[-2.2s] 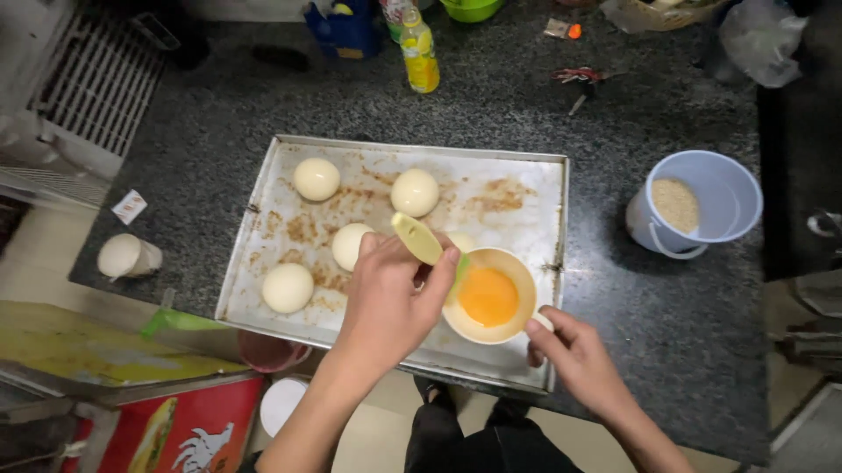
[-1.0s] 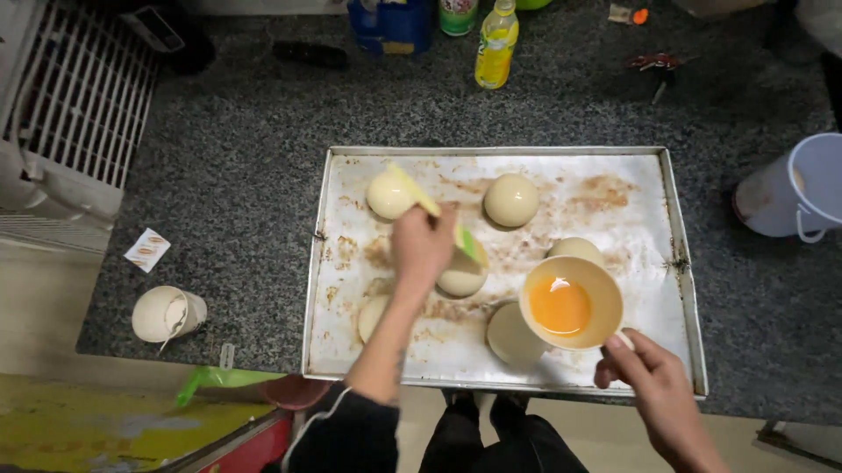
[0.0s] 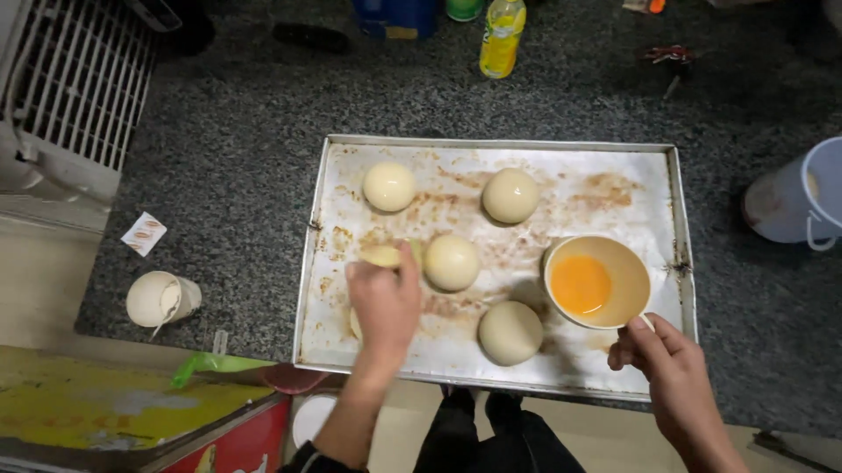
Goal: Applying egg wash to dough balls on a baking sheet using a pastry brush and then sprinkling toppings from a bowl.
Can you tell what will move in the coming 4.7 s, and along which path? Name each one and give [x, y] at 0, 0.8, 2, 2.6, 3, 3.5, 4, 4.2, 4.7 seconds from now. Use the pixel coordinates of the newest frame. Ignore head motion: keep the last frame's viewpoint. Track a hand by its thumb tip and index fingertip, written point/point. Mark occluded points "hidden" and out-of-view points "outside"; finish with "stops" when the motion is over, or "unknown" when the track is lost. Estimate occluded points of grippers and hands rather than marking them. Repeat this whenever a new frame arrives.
yellow and green pastry brush: [399, 255] [486, 361] [477, 363] [497, 324] [491, 336] [477, 354] [496, 351] [466, 318] [496, 351]
cream cup of egg wash: [596, 281] [589, 294] [619, 301] [605, 314] [604, 320] [577, 308] [574, 317] [571, 330] [521, 370]
left hand: [422, 261]/[423, 270] [461, 332]/[461, 346] [479, 354]/[473, 359] [491, 325]/[487, 329] [488, 338]/[481, 342] [448, 341]/[459, 343] [481, 337]/[497, 329] [496, 318]/[494, 310] [517, 357]/[490, 384]
right hand: [633, 320]/[627, 351] [625, 335]/[617, 363] [649, 348]/[634, 370] [638, 361]/[622, 382] [634, 367]/[622, 393] [613, 352]/[603, 378] [617, 353]/[614, 378] [617, 362]/[619, 393] [572, 397]/[581, 416]

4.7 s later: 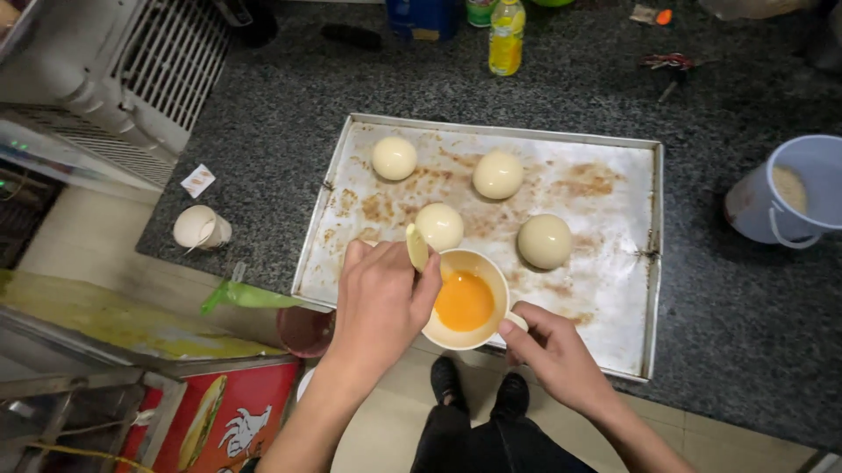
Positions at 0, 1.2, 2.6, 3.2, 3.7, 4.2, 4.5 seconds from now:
yellow and green pastry brush: [421, 254] [286, 240] [323, 292] [412, 310] [423, 309] [425, 279] [430, 325]
cream cup of egg wash: [462, 300] [459, 274] [481, 272] [502, 278] [513, 275] stops
left hand: [435, 258]/[415, 281] [297, 227]/[305, 239] [343, 297]/[347, 300] [390, 302]/[395, 298] [403, 303]/[408, 304] [420, 287]/[420, 285] [424, 323]/[424, 322]
right hand: [500, 325]/[510, 347] [487, 301]/[484, 324] [513, 302]/[512, 328] [535, 306]/[529, 330] [545, 308]/[540, 332] [542, 309]/[533, 327] [547, 310]/[547, 337]

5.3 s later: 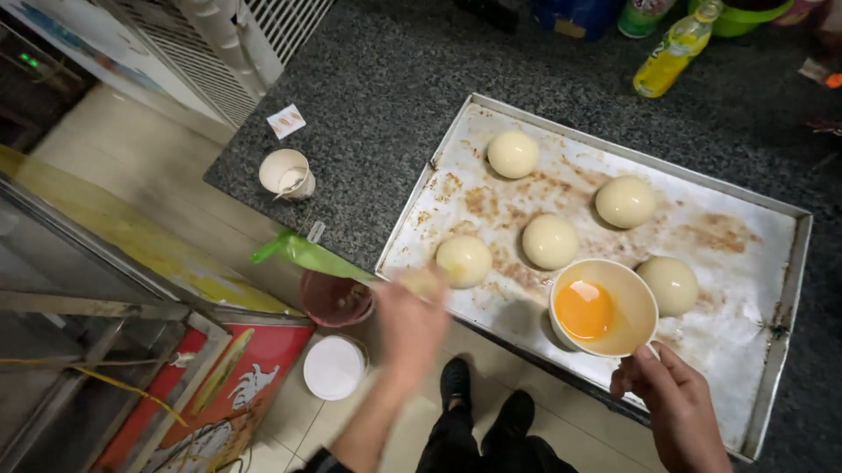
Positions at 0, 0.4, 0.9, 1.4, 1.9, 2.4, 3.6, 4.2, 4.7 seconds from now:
yellow and green pastry brush: [424, 281] [449, 254] [598, 297] [698, 341] [619, 283] [497, 256] [592, 398] [551, 315] [642, 373]
cream cup of egg wash: [603, 307] [619, 327] [676, 361] [768, 413] [745, 370] [786, 360] [771, 366] [834, 403] outside
left hand: [441, 288]/[443, 297] [445, 273]/[454, 263] [637, 305]/[628, 304] [720, 353]/[680, 369] [657, 284]/[651, 279] [516, 246]/[508, 262] [575, 371]/[580, 377] [569, 323]/[572, 315] [616, 366]/[619, 371]
right hand: [638, 351]/[627, 375] [648, 372]/[635, 400] [674, 391]/[669, 414] [713, 420]/[716, 442] [717, 399]/[709, 424] [775, 402]/[763, 436] [772, 405]/[770, 438] [811, 430]/[808, 468] [822, 432]/[811, 462]

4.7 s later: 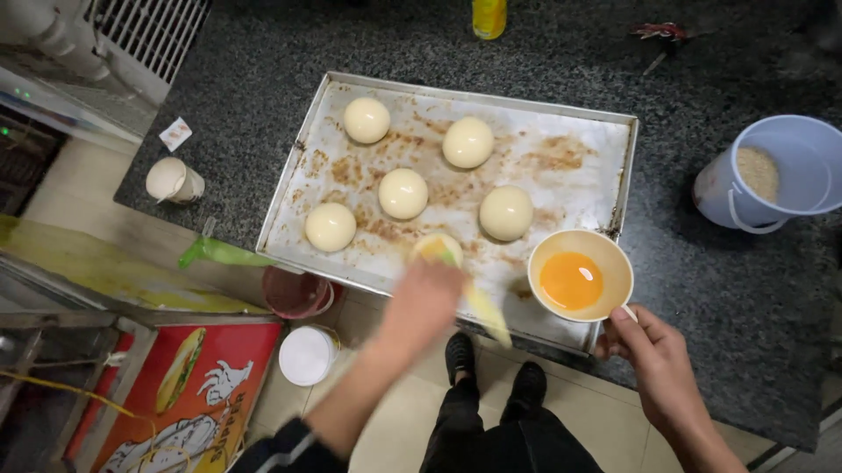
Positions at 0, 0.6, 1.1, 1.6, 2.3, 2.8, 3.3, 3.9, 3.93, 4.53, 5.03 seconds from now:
yellow and green pastry brush: [468, 292] [490, 285] [499, 289] [501, 339] [485, 319] [442, 255] [606, 303] [699, 342] [700, 344] [734, 332] [734, 332]
cream cup of egg wash: [580, 275] [599, 282] [604, 284] [596, 278] [608, 291] [678, 327] [703, 340] stops
left hand: [445, 289]/[448, 293] [478, 286]/[481, 293] [502, 298]/[498, 300] [491, 331]/[493, 332] [456, 315]/[461, 320] [440, 282]/[451, 264] [639, 315]/[661, 295] [702, 366]/[749, 354] [700, 367]/[751, 356] [487, 312]/[498, 292] [191, 239]/[184, 244]
right hand: [615, 312]/[609, 340] [633, 318]/[626, 344] [637, 321]/[635, 349] [634, 312]/[638, 343] [648, 320]/[654, 348] [713, 351]/[708, 379] [729, 369]/[713, 381] [810, 349]/[804, 351] [824, 338]/[815, 340] [792, 195]/[787, 213] unknown

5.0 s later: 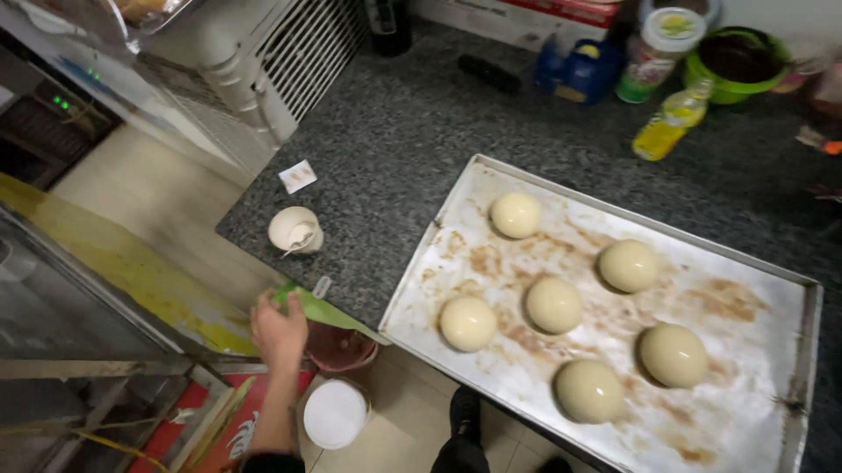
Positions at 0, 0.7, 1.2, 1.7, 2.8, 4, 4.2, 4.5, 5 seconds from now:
left hand: [295, 295]/[281, 295] [372, 304]/[374, 304] [556, 327]/[554, 330] [578, 318]/[579, 322] [516, 186]/[511, 190] [519, 185]/[513, 191] [583, 201]/[575, 206] [643, 243]/[626, 243] [642, 243]/[628, 244]

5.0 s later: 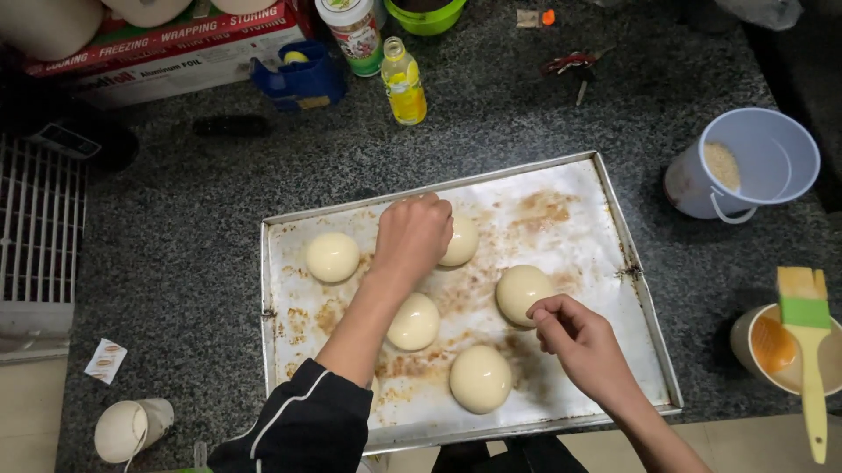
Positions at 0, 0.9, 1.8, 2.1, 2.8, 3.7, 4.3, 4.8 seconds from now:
left hand: [443, 217]/[435, 225] [447, 221]/[437, 228] [531, 287]/[522, 294] [523, 287]/[517, 292] [444, 311]/[440, 311] [397, 317]/[391, 322] [403, 314]/[397, 318] [383, 329]/[380, 332]
right hand: [538, 315]/[531, 320] [559, 315]/[551, 321] [599, 335]/[586, 336] [600, 335]/[587, 334] [564, 324]/[554, 329] [510, 353]/[503, 356] stops

